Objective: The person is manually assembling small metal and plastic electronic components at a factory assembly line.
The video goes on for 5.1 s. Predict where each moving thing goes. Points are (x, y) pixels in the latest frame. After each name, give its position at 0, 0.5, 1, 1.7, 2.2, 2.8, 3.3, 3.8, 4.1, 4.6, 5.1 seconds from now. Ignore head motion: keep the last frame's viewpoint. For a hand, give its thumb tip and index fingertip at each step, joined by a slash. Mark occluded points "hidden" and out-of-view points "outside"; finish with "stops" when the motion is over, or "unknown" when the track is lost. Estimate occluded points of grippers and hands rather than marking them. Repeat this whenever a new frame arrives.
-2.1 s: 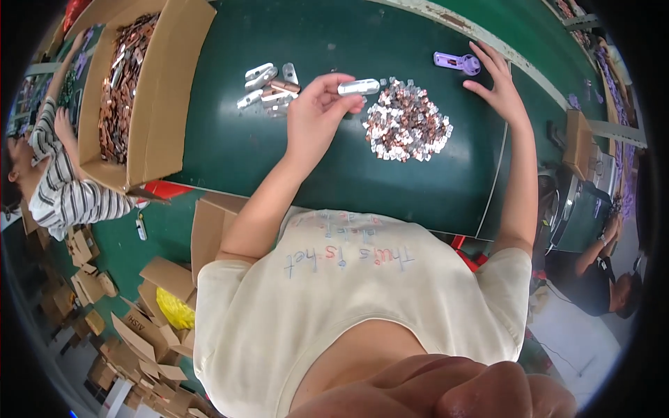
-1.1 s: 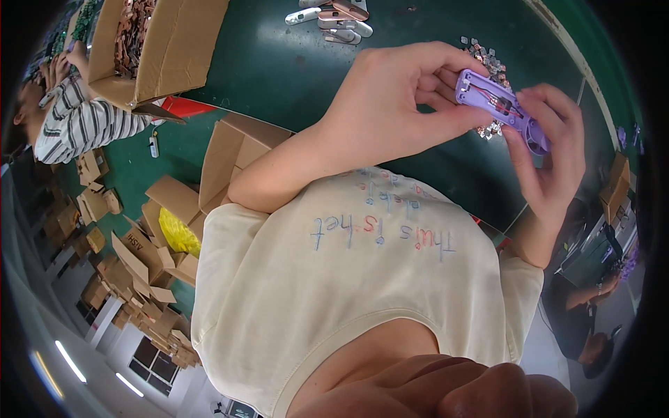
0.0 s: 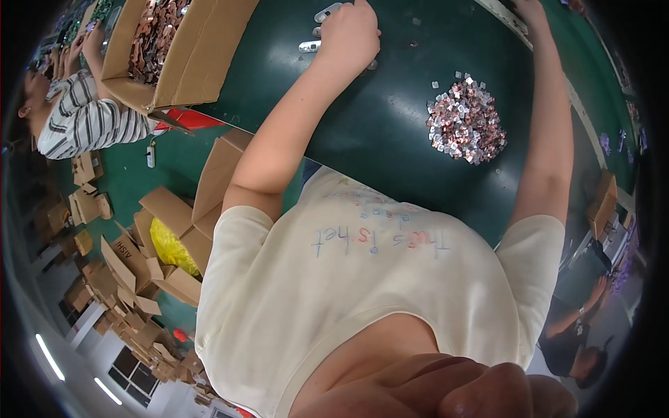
silver oval cover plate: hidden (412, 46) (433, 70) (449, 97) (468, 111) (444, 103) (472, 104) hidden hidden hidden hidden
purple plastic housing: hidden hidden hidden hidden hidden (584, 98) (551, 98) (490, 136) (485, 136) (478, 136) hidden
left hand: (374, 27)/(359, 22) (399, 41)/(401, 34) (428, 73)/(425, 62) (444, 102)/(455, 87) (452, 121)/(466, 99) (432, 109)/(439, 88) (459, 115)/(470, 87) (457, 142)/(471, 106) (460, 136)/(468, 110) (450, 120)/(452, 104) (347, 26)/(353, 14)
right hand: outside (442, 87)/(448, 81) (472, 106)/(470, 83) (470, 112)/(474, 99) (483, 124)/(482, 102) (577, 89)/(590, 98) (553, 124)/(555, 91) (490, 148)/(507, 124) (483, 146)/(499, 124) (470, 137)/(486, 122) outside

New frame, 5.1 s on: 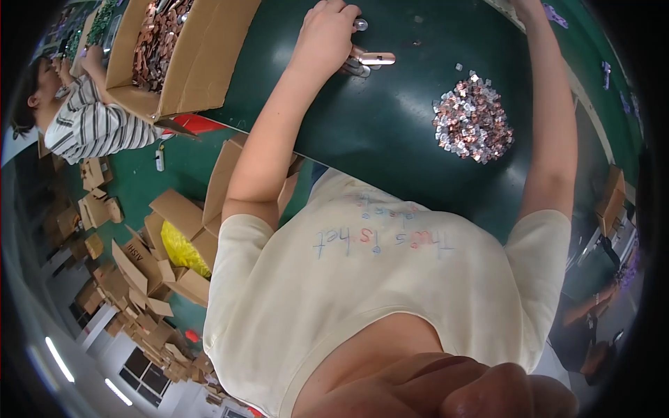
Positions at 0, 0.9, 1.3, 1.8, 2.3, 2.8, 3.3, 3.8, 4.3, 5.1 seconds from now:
silver oval cover plate: hidden (434, 68) (463, 98) (411, 58) (427, 67) (458, 91) (436, 75) (408, 66) (421, 83) (415, 72)
left hand: (352, 24)/(357, 11) (440, 70)/(442, 53) (462, 107)/(466, 91) (403, 59)/(402, 53) (420, 69)/(422, 62) (445, 103)/(451, 79) (429, 90)/(429, 66) (404, 78)/(402, 58) (416, 96)/(415, 72) (413, 80)/(411, 62)
right hand: outside (485, 102)/(482, 78) (481, 107)/(487, 91) (450, 105)/(452, 95) (472, 88)/(470, 70) (471, 95)/(463, 81) outside outside outside (519, 37)/(514, 34)

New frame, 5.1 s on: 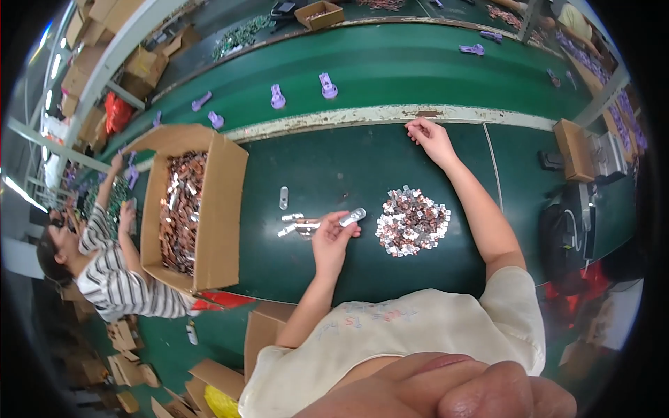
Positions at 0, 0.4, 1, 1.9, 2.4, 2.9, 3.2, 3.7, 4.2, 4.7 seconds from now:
silver oval cover plate: (352, 217) (358, 219) (353, 223) (376, 221) hidden hidden hidden hidden hidden hidden
purple plastic housing: (473, 49) (473, 49) (454, 51) (399, 218) (370, 235) (381, 237) (370, 236) hidden hidden hidden
silver oval cover plate: hidden hidden hidden hidden hidden hidden hidden hidden (346, 213) (361, 222)
left hand: (354, 224)/(347, 212) (359, 226)/(353, 214) (354, 231)/(348, 219) (374, 235)/(368, 212) (370, 247)/(367, 220) (377, 241)/(377, 231) (374, 237)/(366, 231) (332, 225)/(333, 216) (346, 224)/(341, 208) (353, 229)/(354, 216)
right hand: (410, 128)/(407, 128) (427, 105)/(431, 92) (452, 56)/(456, 43) (417, 223)/(408, 199) (397, 235)/(386, 218) (400, 244)/(400, 224) (393, 237)/(394, 220) (388, 97)/(389, 99) (392, 201)/(389, 195) (389, 223)/(376, 208)

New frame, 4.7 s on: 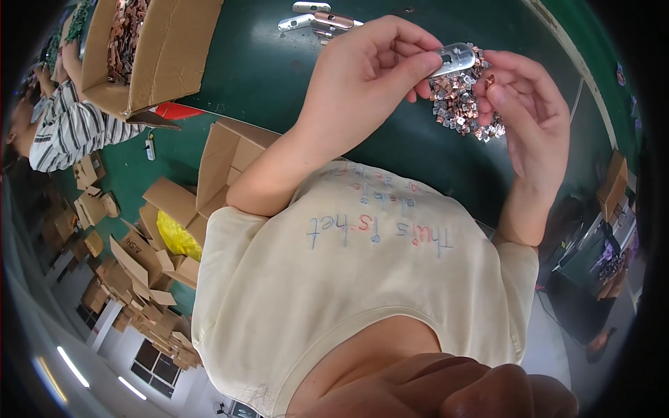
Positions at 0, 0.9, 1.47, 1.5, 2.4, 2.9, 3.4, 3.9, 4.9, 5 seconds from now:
silver oval cover plate: (450, 60) (467, 95) (423, 39) (426, 40) (414, 35) (411, 33) (417, 34) (449, 44) hidden hidden
purple plastic housing: hidden hidden hidden hidden hidden hidden hidden (599, 69) (500, 124) (500, 126)
small metallic button: (489, 82) (475, 93) hidden hidden hidden hidden hidden hidden hidden hidden
left hand: (434, 62)/(441, 45) (454, 110)/(466, 74) (419, 51)/(416, 27) (420, 51)/(417, 27) (412, 43)/(409, 25) (410, 42)/(405, 25) (411, 43)/(409, 26) (440, 53)/(440, 31) (466, 109)/(473, 80) (466, 109)/(472, 84)
right hand: (497, 94)/(487, 58) (477, 125)/(480, 106) (497, 64)/(511, 59) (505, 60)/(519, 56) (516, 45)/(518, 44) (580, 34)/(582, 32) unknown

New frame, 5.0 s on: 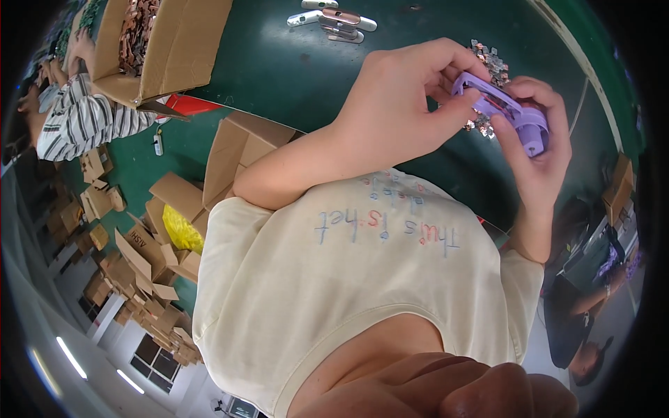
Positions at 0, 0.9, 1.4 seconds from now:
left hand: (470, 101)/(476, 77) (338, 23)/(339, 12) (381, 19)/(385, 15)
right hand: (494, 118)/(516, 93) outside (477, 45)/(479, 36)

